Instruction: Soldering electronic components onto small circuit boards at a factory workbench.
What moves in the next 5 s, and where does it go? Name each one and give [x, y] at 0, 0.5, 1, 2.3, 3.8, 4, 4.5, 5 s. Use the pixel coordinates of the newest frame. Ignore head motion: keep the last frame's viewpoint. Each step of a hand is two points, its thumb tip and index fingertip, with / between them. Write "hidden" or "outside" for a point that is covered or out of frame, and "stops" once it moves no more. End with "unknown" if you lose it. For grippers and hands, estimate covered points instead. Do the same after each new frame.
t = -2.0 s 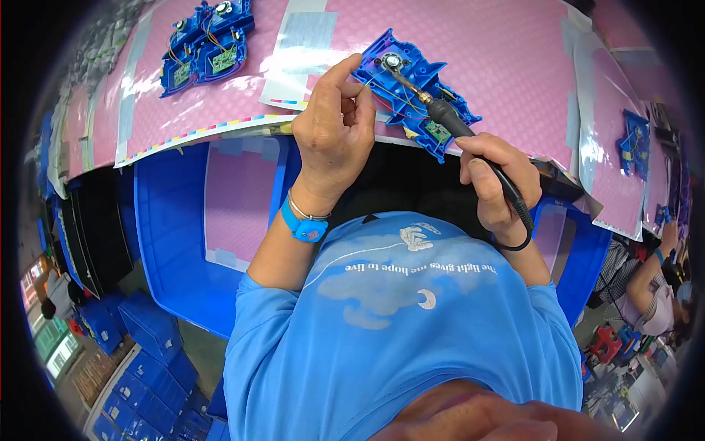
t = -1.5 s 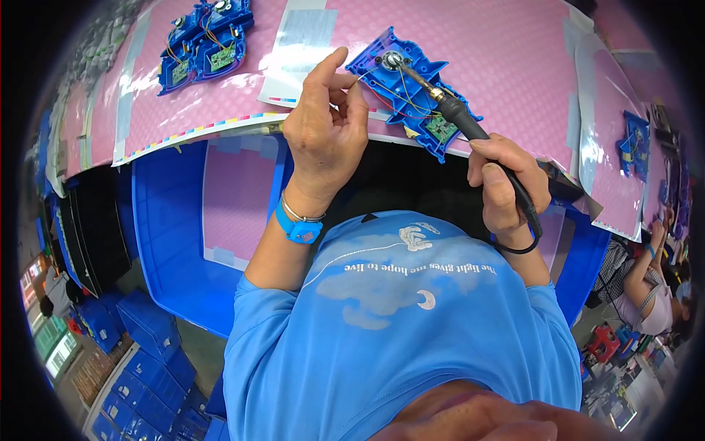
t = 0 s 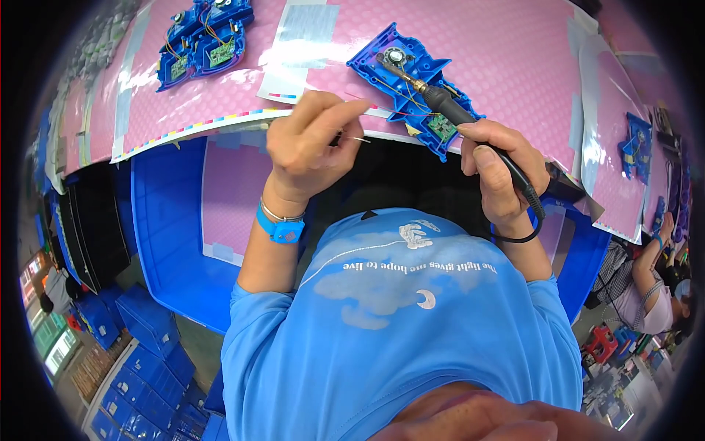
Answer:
black soldering iron: [446, 106] [451, 107] [438, 105] [462, 108] [465, 110] [466, 111] [509, 102] [547, 121]
blue plastic shell with circuit board: [416, 92] [416, 92] [416, 92] [416, 92] [416, 92] [416, 92] [416, 92] [319, 22]
thin silver solder wire: [357, 138] [364, 123] [370, 109] [359, 110] [381, 105] [380, 106] hidden hidden
left hand: [346, 107]/[361, 96] [375, 98]/[379, 87] [362, 97]/[368, 83] [359, 97]/[368, 81] [379, 91]/[387, 77] [379, 91]/[389, 77] [380, 133]/[396, 107] [281, 26]/[301, 16]
right hand: [479, 150]/[464, 130] [486, 153]/[471, 131] [471, 145]/[454, 119] [493, 156]/[480, 133] [496, 159]/[483, 134] [499, 160]/[484, 128] [537, 154]/[524, 122] [563, 169]/[557, 139]

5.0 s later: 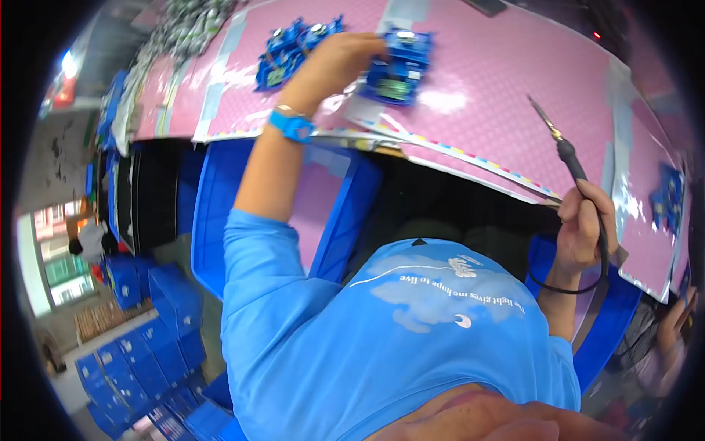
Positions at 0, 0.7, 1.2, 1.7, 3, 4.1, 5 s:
black soldering iron: [572, 161] [526, 104] [495, 101] [457, 102] [428, 125] [412, 73] [450, 88]
blue plastic shell with circuit board: [397, 66] [310, 54] stops
blue plastic shell with circuit board: hidden [669, 204] [669, 204] [654, 179] [545, 132] [482, 113] [482, 113]
blue plastic shell with circuit board: hidden hidden hidden hidden [680, 210] [665, 204] [536, 127]
blue plastic shell with circuit board: hidden hidden hidden hidden hidden [670, 215] [571, 113]
thin silver solder wire: hidden hidden hidden [441, 192] [413, 207] hidden hidden
left hand: [365, 64]/[382, 58] [467, 147]/[473, 127] [487, 146]/[490, 122] [453, 152]/[455, 123] [429, 176]/[432, 150] [412, 116]/[413, 93] [448, 141]/[454, 116]
right hand: [585, 203]/[580, 176] [500, 155]/[518, 115] [641, 165]/[652, 141] [639, 181]/[657, 168] [548, 152]/[564, 123] [675, 196]/[680, 198] [555, 136]/[563, 96]

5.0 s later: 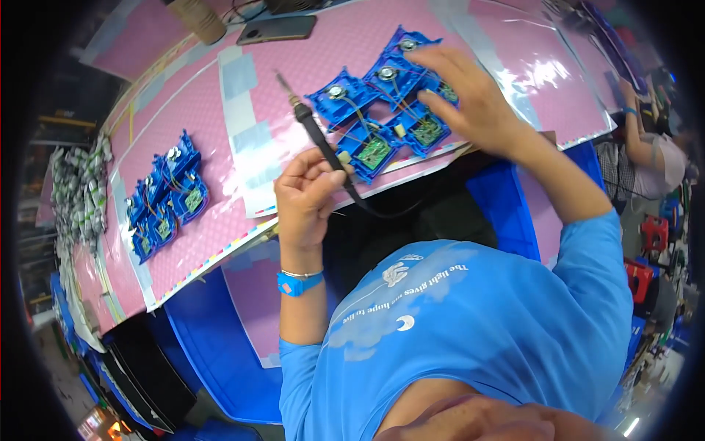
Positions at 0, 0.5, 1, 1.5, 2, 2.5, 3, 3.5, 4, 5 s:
black soldering iron: [312, 128] [416, 109] [414, 102] [414, 118] [425, 118] [418, 131] [425, 130] [412, 135] [408, 135] [396, 131]
blue plastic shell with circuit board: [352, 123] [352, 123] [347, 131] [350, 143] [365, 134] [372, 134] stops
blue plastic shell with circuit board: [405, 104] [408, 89] stops
thin silver solder wire: hidden [338, 168] [354, 160] hidden hidden hidden [338, 131] [337, 131] [337, 131] [330, 135]
left hand: [342, 175]/[332, 148] [342, 173]/[343, 132] [337, 155]/[352, 130] [342, 169]/[330, 149] [353, 158]/[347, 147] [325, 163]/[326, 139] [335, 139]/[322, 121] [336, 142]/[325, 120] [336, 140]/[326, 119] [329, 144]/[311, 116]
right hand: [426, 98]/[409, 59] [411, 147]/[404, 132] [413, 139]/[416, 128] [422, 150]/[423, 140] [421, 163]/[426, 147] [428, 177]/[420, 156] [453, 161]/[439, 140] [443, 160]/[428, 136] [438, 157]/[423, 136] [427, 143]/[411, 127]

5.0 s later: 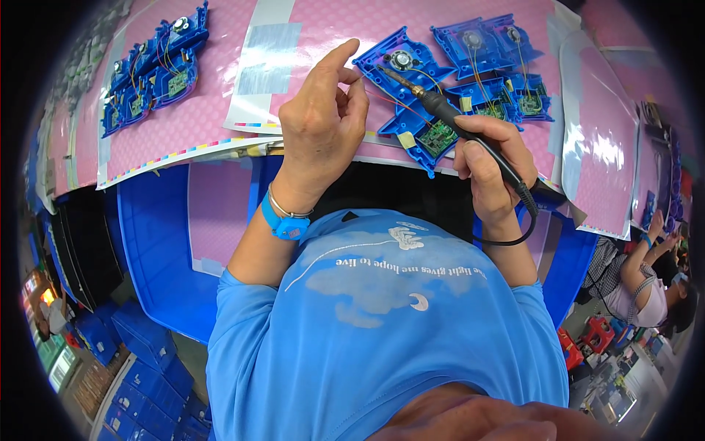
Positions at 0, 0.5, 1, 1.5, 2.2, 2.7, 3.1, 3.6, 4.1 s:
black soldering iron: [443, 111] [443, 111] [442, 110] [451, 111] [448, 113] [452, 113] [463, 116] stops
thin silver solder wire: [366, 74] [357, 74] [366, 92] [374, 109] [372, 105] [371, 104] [355, 100] [391, 112] [392, 106]
left hand: [359, 83]/[357, 43] [354, 81]/[347, 38] [359, 101]/[374, 89] [365, 97]/[373, 86] [365, 97]/[370, 86] [363, 98]/[370, 88] [357, 94]/[365, 82] [384, 101]/[392, 87] [383, 103]/[388, 88]
right hand: [469, 146]/[461, 117] [470, 147]/[463, 117] [467, 146]/[459, 116] [478, 149]/[470, 119] [473, 148]/[466, 119] [477, 153]/[471, 123] [487, 155]/[482, 126] stops

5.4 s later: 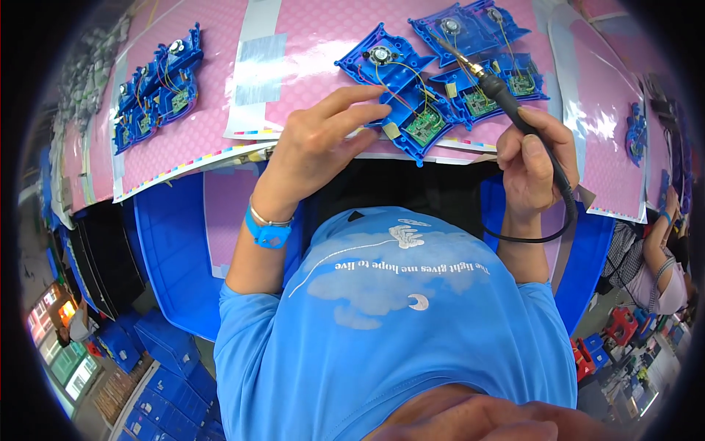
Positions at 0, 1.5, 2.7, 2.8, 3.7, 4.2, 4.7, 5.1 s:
black soldering iron: [503, 99] [487, 94] [444, 118] [438, 116] [430, 109] [429, 107] stops
blue plastic shell with circuit board: [463, 68] [419, 95] [391, 103] stops
thin silver solder wire: hidden hidden [351, 80] [352, 81] [338, 78] [342, 76] [324, 79] [335, 94]
left hand: [373, 132]/[383, 111] [393, 126]/[419, 106] [348, 88]/[343, 57] [346, 87]/[343, 58] [334, 86]/[325, 55] [337, 84]/[330, 52] [328, 85]/[311, 48] [341, 98]/[346, 88]
right hand: [532, 143]/[522, 108] [443, 160]/[469, 110] [475, 165]/[460, 134] [470, 162]/[454, 133] [464, 154]/[448, 125] unknown

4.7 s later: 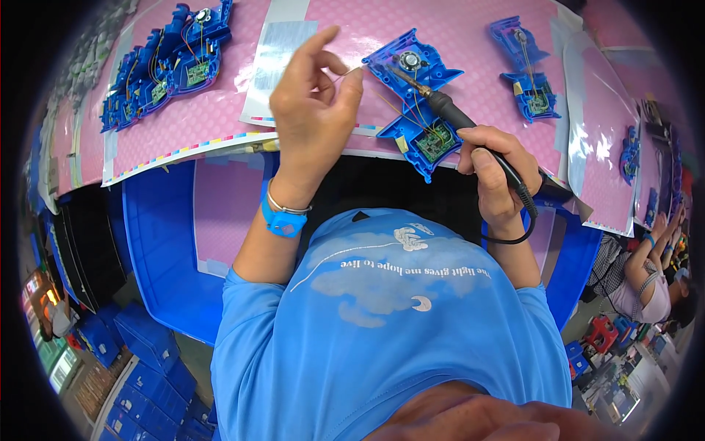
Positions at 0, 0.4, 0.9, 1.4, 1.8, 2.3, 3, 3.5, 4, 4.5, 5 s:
black soldering iron: [455, 112] [454, 111] [455, 112] [455, 111] [455, 111] [458, 114] [470, 116] [467, 116] [477, 121] [490, 122] [504, 122]
thin silver solder wire: [352, 71] [362, 87] [373, 108] [374, 106] [371, 104] [366, 105] [384, 108] [397, 110] [395, 109] [393, 109] hidden
left hand: [355, 78]/[345, 37] [367, 93]/[378, 83] [378, 92]/[380, 82] [376, 88]/[380, 81] [374, 90]/[378, 82] [371, 94]/[379, 83] [391, 103]/[403, 92] [395, 95]/[400, 84] unknown

